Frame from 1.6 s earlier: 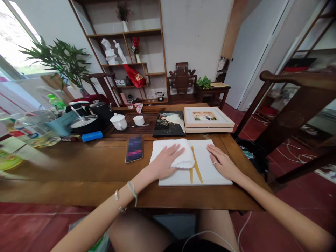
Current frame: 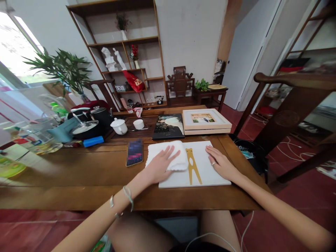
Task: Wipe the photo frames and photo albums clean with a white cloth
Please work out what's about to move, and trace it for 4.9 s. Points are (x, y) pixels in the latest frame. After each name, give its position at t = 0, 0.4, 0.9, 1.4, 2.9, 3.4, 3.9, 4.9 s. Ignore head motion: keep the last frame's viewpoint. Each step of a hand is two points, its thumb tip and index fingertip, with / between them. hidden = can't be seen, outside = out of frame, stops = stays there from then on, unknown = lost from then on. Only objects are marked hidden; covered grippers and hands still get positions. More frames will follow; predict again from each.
white cloth with scalloped edge: (167, 156) (176, 176) (180, 147) (187, 190) (193, 159) (194, 157) (194, 155) (189, 152)
left hand: (171, 170)/(180, 152) (176, 195)/(191, 169) (187, 158)/(192, 143) (190, 214)/(205, 183) (201, 172)/(204, 154) unknown

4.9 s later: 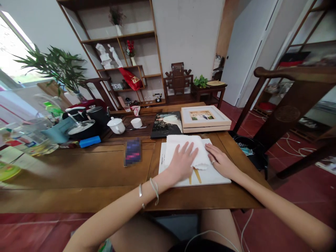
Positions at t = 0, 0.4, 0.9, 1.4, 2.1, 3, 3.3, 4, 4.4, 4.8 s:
white cloth with scalloped edge: (187, 151) (194, 170) (188, 145) (201, 183) (182, 149) (181, 144) (179, 161) (170, 144) (169, 167) (168, 164)
left hand: (192, 166)/(198, 150) (199, 188)/(205, 163) (193, 156)/(200, 142) (215, 202)/(215, 173) (187, 163)/(195, 147) (186, 154)/(193, 141) (182, 178)/(192, 157) (174, 155)/(181, 140) (171, 184)/(184, 162) (171, 178)/(179, 155)

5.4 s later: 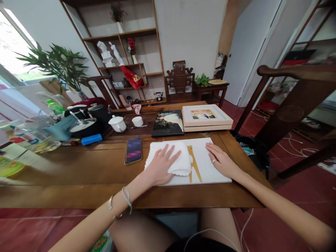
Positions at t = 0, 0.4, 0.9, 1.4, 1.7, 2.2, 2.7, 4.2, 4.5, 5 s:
white cloth with scalloped edge: (168, 159) (170, 174) (188, 146) (201, 184) (198, 173) (199, 182) (170, 142) (168, 155) (169, 176) (181, 145)
left hand: (170, 174)/(180, 153) (169, 193)/(182, 166) (194, 151)/(196, 140) (212, 202)/(212, 172) (209, 190)/(207, 162) (210, 204)/(212, 171) (173, 156)/(181, 138) (169, 171)/(182, 152) (167, 193)/(186, 169) (188, 151)/(193, 141)

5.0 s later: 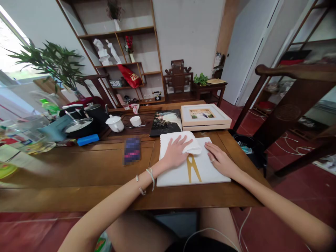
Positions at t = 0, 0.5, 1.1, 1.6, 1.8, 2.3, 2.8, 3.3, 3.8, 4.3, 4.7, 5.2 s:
white cloth with scalloped edge: (180, 145) (188, 190) (192, 142) (188, 140) (188, 149) (196, 174) (187, 150) (189, 169) (173, 147) (172, 178) (168, 145) (161, 176)
left hand: (187, 151)/(192, 140) (193, 213)/(208, 181) (199, 144)/(202, 141) (196, 147)/(200, 139) (196, 163)/(203, 147) (209, 188)/(211, 163) (194, 163)/(200, 146) (194, 186)/(205, 163) (176, 160)/(187, 144) (168, 198)/(188, 171) (173, 156)/(179, 141) (163, 193)/(177, 168)

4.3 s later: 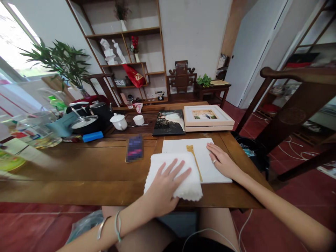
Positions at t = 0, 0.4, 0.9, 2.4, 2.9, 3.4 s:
white cloth with scalloped edge: (174, 176) (170, 144) (163, 174) (142, 174) stops
white photo album with yellow figure on back: (193, 160) (193, 160) (193, 160) (207, 166) (213, 174) (224, 129)
left hand: (169, 196)/(190, 170) (175, 155)/(181, 141) (165, 190)/(178, 167) (208, 213)/(194, 180) (194, 205)/(200, 199) (189, 173)/(175, 149)
right hand: (210, 154)/(204, 146) (210, 154)/(204, 146) (209, 154)/(204, 146) (218, 161)/(211, 152) (224, 205)/(213, 176) (235, 147)/(236, 139)

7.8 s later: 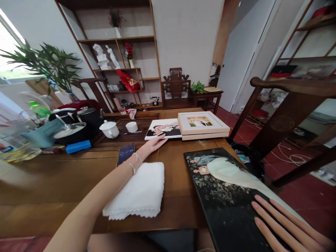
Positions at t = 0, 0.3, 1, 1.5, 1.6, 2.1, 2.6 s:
left hand: (161, 131)/(161, 131) (158, 133)/(160, 134) (166, 134)/(167, 136) (201, 237)/(206, 220) (197, 229)/(201, 215) outside/(201, 226) (210, 251)/(201, 207)

